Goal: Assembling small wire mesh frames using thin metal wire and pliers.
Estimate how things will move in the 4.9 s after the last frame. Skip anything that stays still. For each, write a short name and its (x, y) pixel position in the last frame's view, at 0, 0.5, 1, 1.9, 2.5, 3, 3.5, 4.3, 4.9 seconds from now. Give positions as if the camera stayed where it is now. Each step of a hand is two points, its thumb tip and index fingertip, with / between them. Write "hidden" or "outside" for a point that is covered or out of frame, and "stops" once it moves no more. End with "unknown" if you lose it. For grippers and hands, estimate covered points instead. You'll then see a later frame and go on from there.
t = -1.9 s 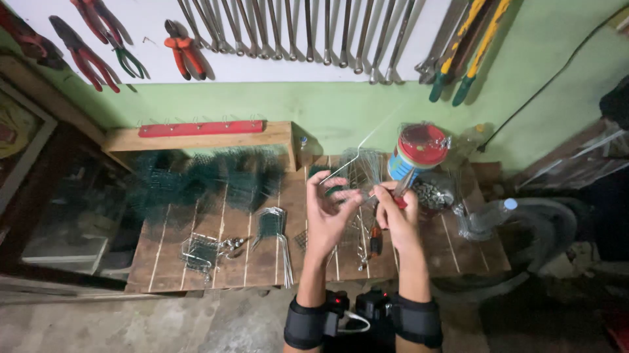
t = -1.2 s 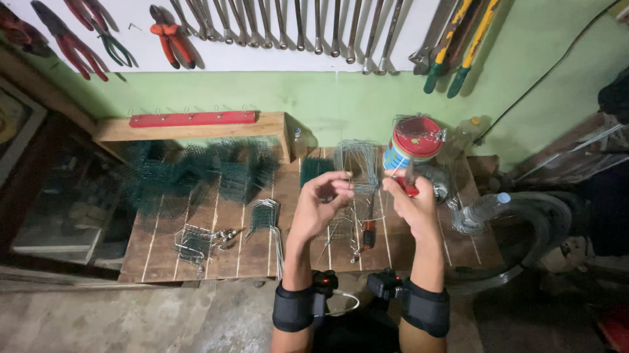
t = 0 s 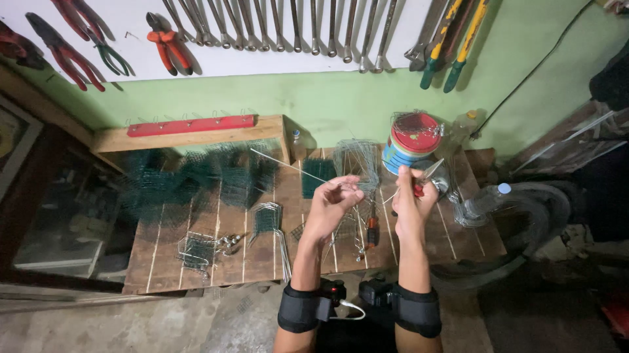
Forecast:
bent wire frame with mesh panel: (354, 188) (358, 194) (359, 194) (355, 187) (353, 187) (353, 184) (351, 165) (350, 165) (348, 158)
red-handled long-nose pliers: (422, 180) (425, 179) (425, 179) (419, 179) (418, 178) (417, 177) (391, 200) (383, 202) (374, 204)
left hand: (360, 195)/(359, 180) (365, 198)/(366, 183) (364, 199)/(366, 183) (358, 192)/(358, 176) (358, 195)/(359, 179) (357, 191)/(357, 179) (346, 182)/(343, 165) (342, 185)/(340, 166) (342, 181)/(337, 162)
right hand: (405, 169)/(401, 177) (407, 168)/(405, 174) (407, 166)/(405, 174) (399, 171)/(395, 168) (399, 169)/(395, 169) (400, 167)/(395, 169) (369, 190)/(372, 179) (367, 189)/(370, 177) (372, 182)/(367, 177)

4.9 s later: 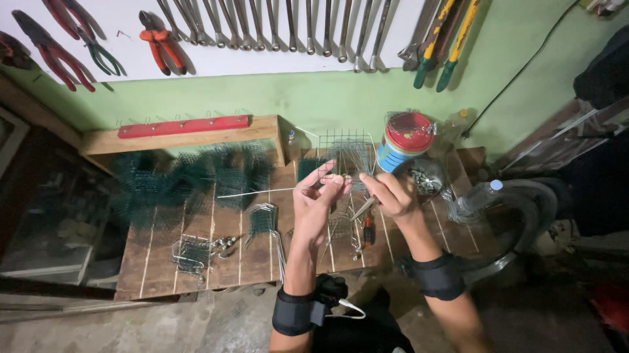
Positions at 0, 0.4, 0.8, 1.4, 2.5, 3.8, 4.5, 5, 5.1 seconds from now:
bent wire frame with mesh panel: (345, 157) (352, 160) (356, 174) (355, 169) (347, 158) (341, 155) (339, 156) stops
red-handled long-nose pliers: (371, 202) (418, 172) (416, 163) (425, 178) (397, 188) (392, 188) (390, 189) stops
left hand: (339, 179)/(334, 161) (343, 182)/(343, 170) (350, 184)/(343, 160) (333, 175)/(275, 160) (336, 175)/(321, 153) (350, 181)/(328, 153) stops
right hand: (369, 180)/(364, 175) (403, 168)/(402, 152) (390, 160)/(388, 160) (403, 168)/(404, 167) (378, 180)/(376, 173) (373, 183)/(367, 180) (369, 184)/(365, 180) stops

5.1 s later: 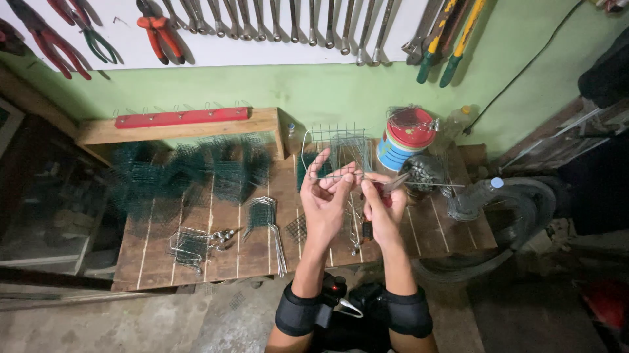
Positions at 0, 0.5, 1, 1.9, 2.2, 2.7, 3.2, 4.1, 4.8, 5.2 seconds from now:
bent wire frame with mesh panel: (338, 152) (340, 154) (346, 156) (345, 163) (338, 161) (352, 169) (354, 169) (341, 160) (335, 166) (339, 171)
red-handled long-nose pliers: (390, 188) (390, 196) (397, 198) (386, 189) (374, 195) (393, 196) (391, 197) (376, 196) (369, 192) (374, 199)
left hand: (347, 177)/(328, 151) (349, 178)/(330, 151) (360, 181)/(342, 156) (357, 182)/(339, 152) (348, 180)/(327, 154) (357, 190)/(340, 162) (359, 192)/(345, 164) (349, 182)/(331, 156) (350, 183)/(326, 151) (355, 187)/(327, 149)
right hand: (368, 183)/(366, 177) (368, 186)/(369, 178) (374, 186)/(376, 181) (378, 182)/(374, 183) (369, 197)/(374, 191) (378, 200)/(388, 180) (375, 204)/(389, 185) (370, 187)/(365, 186) (370, 191)/(360, 212) (376, 198)/(366, 190)

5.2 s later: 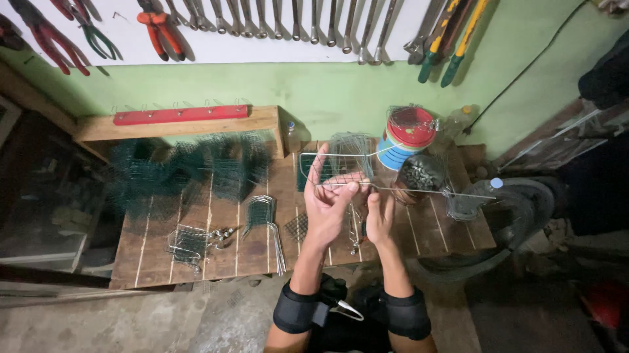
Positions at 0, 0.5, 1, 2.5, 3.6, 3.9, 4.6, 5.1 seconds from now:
bent wire frame with mesh panel: (336, 169) (336, 172) (334, 173) (344, 165) (346, 161) (368, 170) (378, 160) (376, 163)
red-handled long-nose pliers: (372, 196) (372, 196) (363, 192) (380, 192) (378, 198) (403, 185) (414, 191) (413, 194)
left hand: (352, 184)/(324, 147) (353, 185)/(326, 150) (349, 183)/(326, 155) (349, 184)/(310, 151) (355, 187)/(323, 153) (353, 184)/(341, 153) (347, 182)/(341, 159) (352, 185)/(354, 171)
right hand: (374, 195)/(364, 187) (372, 193)/(368, 188) (367, 191)/(358, 194) (368, 195)/(378, 182) (369, 194)/(370, 192) (398, 183)/(389, 185) (399, 180)/(392, 184) (395, 184)/(389, 186)

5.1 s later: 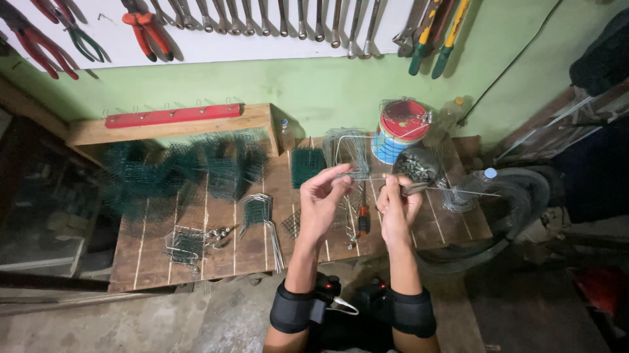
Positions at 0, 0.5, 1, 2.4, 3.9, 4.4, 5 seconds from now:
bent wire frame with mesh panel: (371, 158) (375, 155) (377, 156) (385, 160) (380, 161) stops
red-handled long-nose pliers: (409, 189) (414, 186) (417, 189) (423, 201) (415, 201) (414, 199) (417, 190)
left hand: (348, 180)/(349, 166) (352, 186)/(354, 164) (354, 182)/(352, 159) (361, 190)/(358, 170) (353, 184)/(352, 164) stops
right hand: (391, 179)/(385, 181) (396, 176)/(390, 179) (397, 178)/(391, 180) (407, 188)/(402, 185) (399, 189)/(394, 184) (398, 188)/(394, 182) (402, 179)/(397, 177)

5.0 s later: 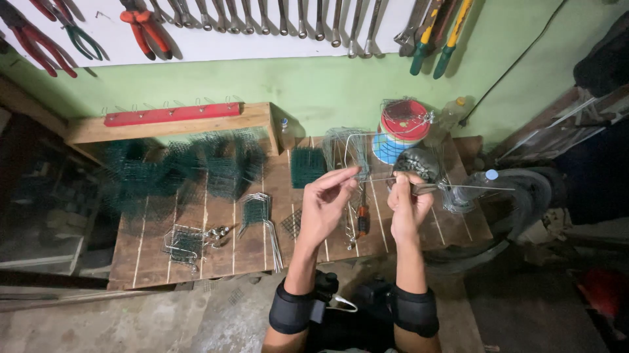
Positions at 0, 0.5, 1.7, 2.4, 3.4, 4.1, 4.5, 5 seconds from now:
bent wire frame with mesh panel: (378, 157) (371, 157) (372, 154) (379, 162) (376, 162) (382, 179) (379, 174) (368, 156)
red-handled long-nose pliers: (418, 189) (402, 193) (394, 193) (392, 186) (377, 192) (383, 198) (377, 195) (366, 192)
left hand: (353, 183)/(357, 170) (347, 184)/(349, 169) (350, 186)/(350, 167) (357, 188)/(359, 173) (351, 192)/(353, 171) (357, 203)/(365, 183) (354, 199)/(361, 180) (348, 186)/(349, 169)
right hand: (402, 178)/(397, 176) (379, 187)/(383, 174) (371, 186)/(372, 180) (369, 187)/(372, 180) (372, 195)/(375, 177) (367, 207)/(379, 186) (364, 195)/(368, 182) (363, 187)/(360, 180)

